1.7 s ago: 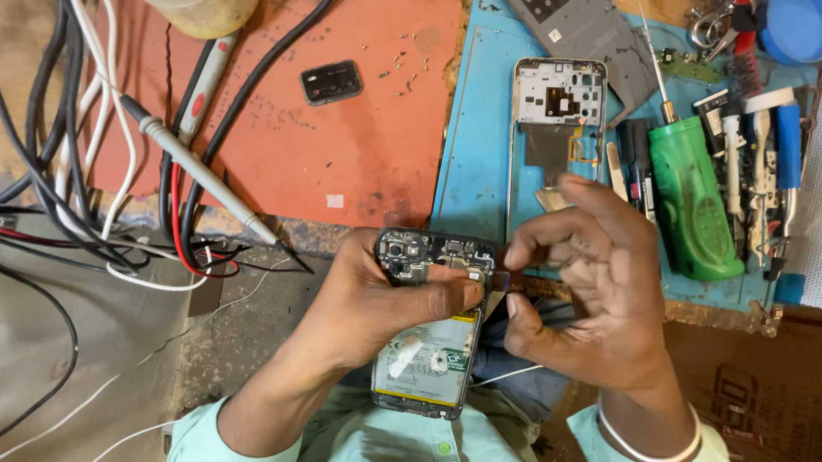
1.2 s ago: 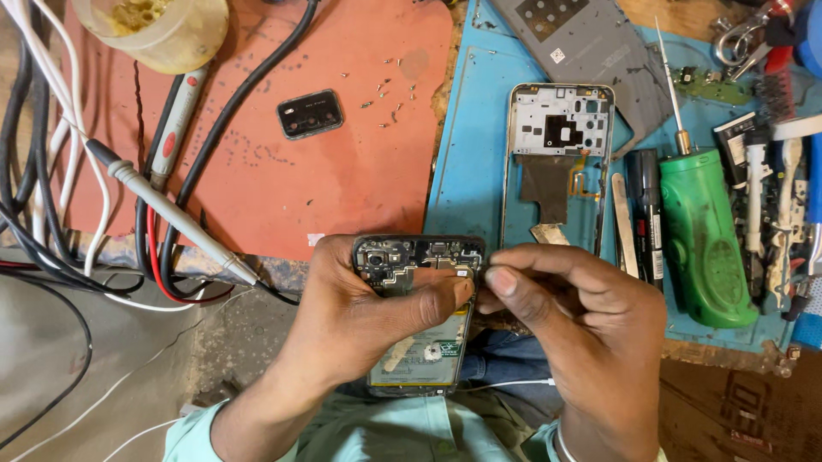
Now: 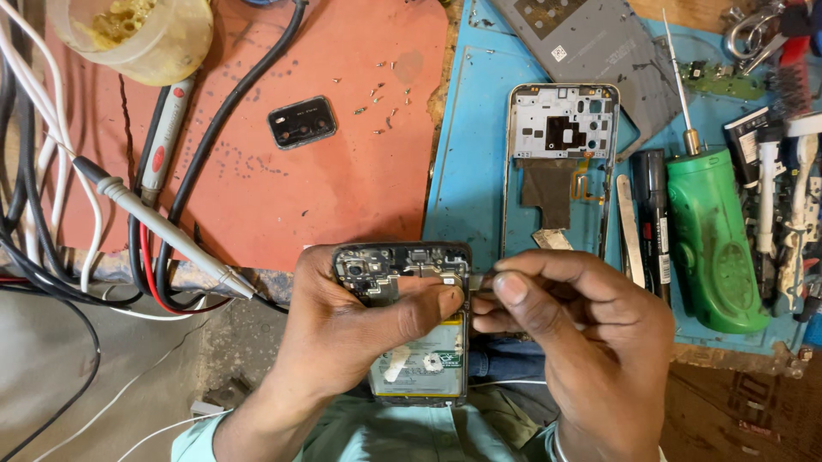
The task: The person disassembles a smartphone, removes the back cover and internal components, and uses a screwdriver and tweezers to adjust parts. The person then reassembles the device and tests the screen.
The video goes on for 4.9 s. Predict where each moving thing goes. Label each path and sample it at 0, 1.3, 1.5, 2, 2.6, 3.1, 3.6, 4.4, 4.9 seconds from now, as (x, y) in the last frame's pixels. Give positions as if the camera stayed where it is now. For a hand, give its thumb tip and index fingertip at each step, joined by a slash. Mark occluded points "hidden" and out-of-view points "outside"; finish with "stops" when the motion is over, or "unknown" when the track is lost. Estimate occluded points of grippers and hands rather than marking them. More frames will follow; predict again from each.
smartphone with exposed battery: (411, 327) (386, 335) (372, 368) (349, 379) (347, 369) (417, 332) (429, 314) (404, 247) (413, 268)
black SIM tray: (482, 280) (498, 219) (492, 212) (485, 202) (467, 195) stops
left hand: (440, 301)/(442, 289) (377, 314)/(369, 240) (330, 355)/(358, 232) (306, 365)/(354, 241) (299, 334)/(336, 220) (346, 308)/(375, 205) (255, 280)/(412, 166) (369, 323)/(354, 184) (217, 335)/(353, 198)
right hand: (518, 279)/(507, 265) (515, 242)/(532, 220) (508, 231)/(530, 208) (500, 227)/(514, 209) (502, 255)/(519, 220) (494, 410)/(463, 310) (496, 336)/(467, 280) (483, 350)/(485, 282) (454, 315)/(501, 254)

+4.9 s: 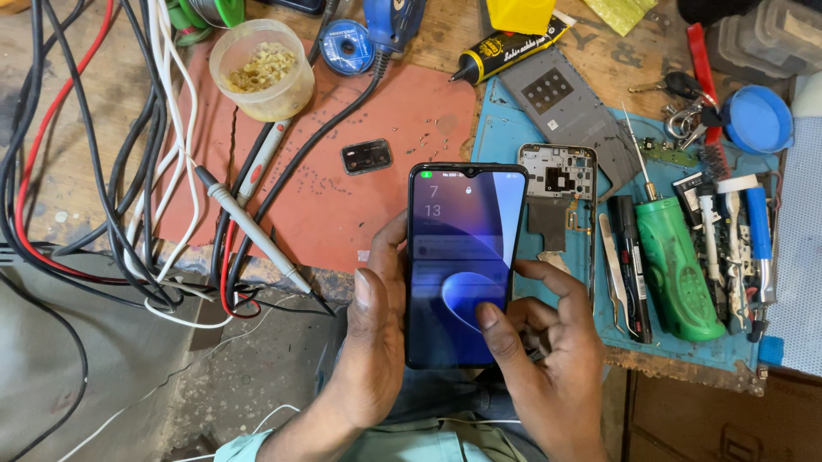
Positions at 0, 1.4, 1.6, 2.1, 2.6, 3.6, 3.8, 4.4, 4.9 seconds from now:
smartphone with exposed battery: (462, 266) (434, 226) (436, 230) (434, 230) (437, 239) (404, 305) (426, 271) (390, 243) (409, 241)
grey multimeter probe with black lead: (254, 231) (254, 231) (254, 231) (254, 231) (254, 231) (254, 231) (227, 205) (272, 219) (272, 219)
left hand: (355, 272)/(422, 210) (319, 224)/(404, 173) (327, 226)/(407, 175) (322, 232)/(405, 175) (423, 263)/(404, 199) (460, 388)/(377, 229) (380, 318)/(216, 212) (372, 291)/(282, 196) (403, 289)/(318, 202)
right hand: (486, 315)/(521, 271) (521, 303)/(561, 279) (466, 367)/(497, 315) (448, 397)/(474, 328) (478, 404)/(520, 319) (473, 335)/(473, 312) (484, 305)/(478, 282) (444, 314)/(424, 265) (775, 280)/(790, 265)

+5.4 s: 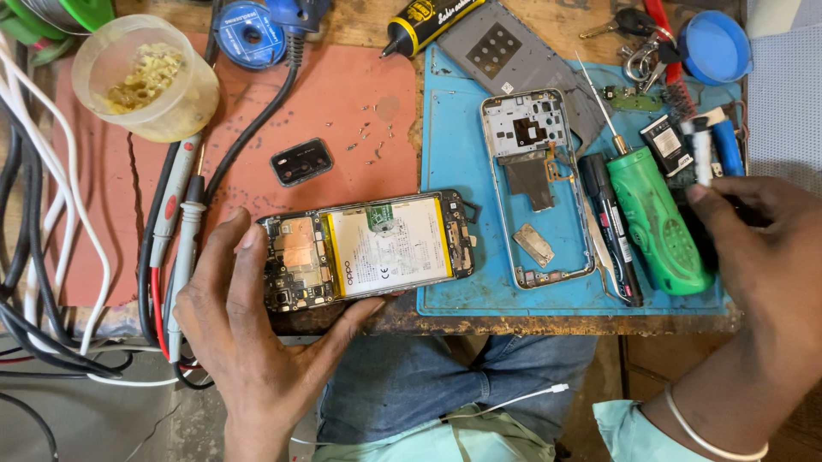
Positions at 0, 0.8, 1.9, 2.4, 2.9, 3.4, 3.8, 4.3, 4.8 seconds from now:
smartphone with exposed battery: (366, 250) (370, 248) (370, 248) (370, 248) (356, 247) (330, 254) (327, 253) (319, 259) (330, 251)
white screwdriver with black cap: (703, 159) (638, 237) (542, 323) (625, 303) (386, 221) (265, 183) (256, 189) (241, 182) (247, 185)
left hand: (371, 300)/(252, 231) (379, 309)/(299, 253) (419, 358)/(412, 345) (397, 317)/(352, 307) (349, 299)/(238, 269) (357, 307)/(235, 264) (361, 305)/(237, 260) (353, 306)/(226, 260) (262, 289)/(195, 284)
right hand: (704, 193)/(723, 185) (559, 262)/(606, 222) (542, 349)/(634, 281) (556, 318)/(734, 313) (408, 244)/(507, 190) (312, 211)/(368, 120) (311, 206)/(359, 133) (291, 202)/(317, 119) (302, 203)/(322, 129)

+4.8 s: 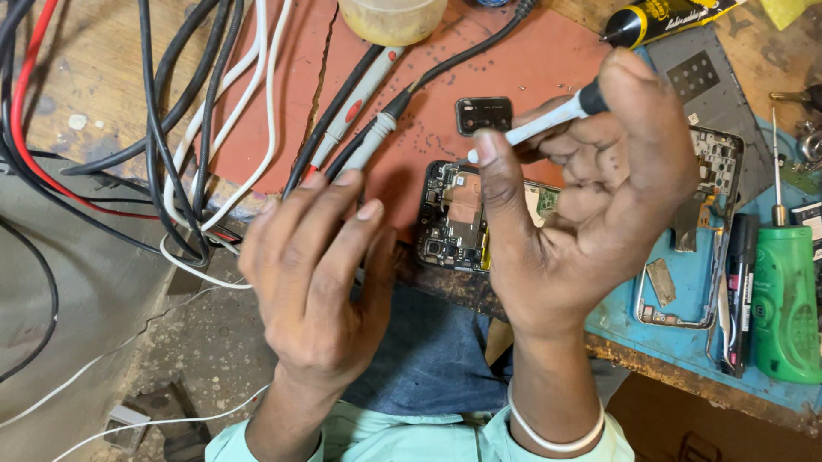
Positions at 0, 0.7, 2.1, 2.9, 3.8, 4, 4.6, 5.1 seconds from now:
grey multimeter probe with black lead: (363, 150) (175, 36) (214, 73) stops
white screwdriver with black cap: (533, 127) (542, 125) (546, 122) (586, 138) (626, 175) (661, 185) (655, 181) (650, 184)
left hand: (403, 231)/(367, 199) (161, 93)/(135, 63) (466, 185)/(441, 141) (448, 187)/(455, 159) (427, 192)/(435, 174) (411, 196)/(406, 192) (446, 200)/(418, 210) (433, 197)/(407, 206)
right hand: (499, 165)/(621, 105) (527, 152)/(651, 91) (489, 148)/(641, 93) (540, 158)/(736, 108) (592, 184)/(792, 175) (619, 177)/(817, 189) (622, 183)/(807, 186) (604, 198)/(802, 202)

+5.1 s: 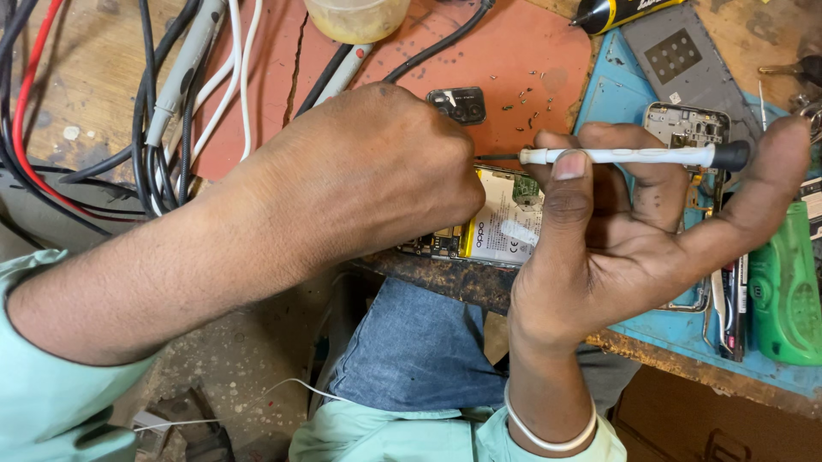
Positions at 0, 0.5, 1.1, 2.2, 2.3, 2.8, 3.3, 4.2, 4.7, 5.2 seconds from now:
smartphone with exposed battery: (491, 216) (497, 211) (496, 203) (486, 208) (487, 207) (482, 210) (480, 213) (465, 211) (479, 217) (481, 210)
white screwdriver with black cap: (616, 157) (577, 148) (467, 227) (513, 119) (512, 113) (483, 98) (523, 144) (454, 211) (446, 158) (487, 167)
left hand: (409, 183)/(383, 193) (395, 191)/(372, 168) (435, 262)/(408, 131) (444, 265)/(416, 137) (446, 265)/(418, 135) (444, 265)/(416, 139) (443, 270)/(415, 138) (432, 270)/(404, 139) (435, 264)/(402, 139) (437, 260)/(412, 133)
right hand: (572, 174)/(768, 165) (540, 165)/(732, 120) (448, 244)/(477, 239) (530, 131)/(637, 29) (518, 138)/(622, 39) (493, 114)/(573, 19) (532, 170)/(631, 90) (495, 209)/(477, 168) (469, 158)/(447, 99) (500, 170)/(490, 107)

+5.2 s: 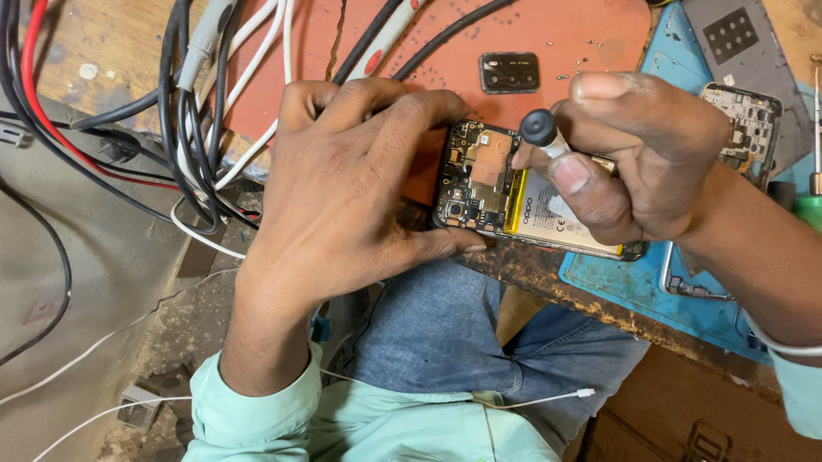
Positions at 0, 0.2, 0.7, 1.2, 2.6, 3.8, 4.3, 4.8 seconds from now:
smartphone with exposed battery: (539, 195) (538, 196) (516, 183) (484, 172) (547, 202) (566, 201) stops
white screwdriver with black cap: (556, 148) (544, 165) (521, 205) (505, 215) (549, 154) outside outside outside
left hand: (480, 247)/(470, 104) (476, 246)/(464, 107) (460, 239)/(464, 118) (470, 224)/(462, 114) (485, 249)/(467, 118) (490, 255)/(490, 109) (496, 254)/(496, 109) (491, 254)/(490, 113)
right hand: (561, 151)/(583, 76) (550, 169)/(551, 124) (498, 225)/(505, 220) (498, 225)/(472, 255) (555, 173)/(560, 99) outside/(810, 248) outside (809, 337)/outside

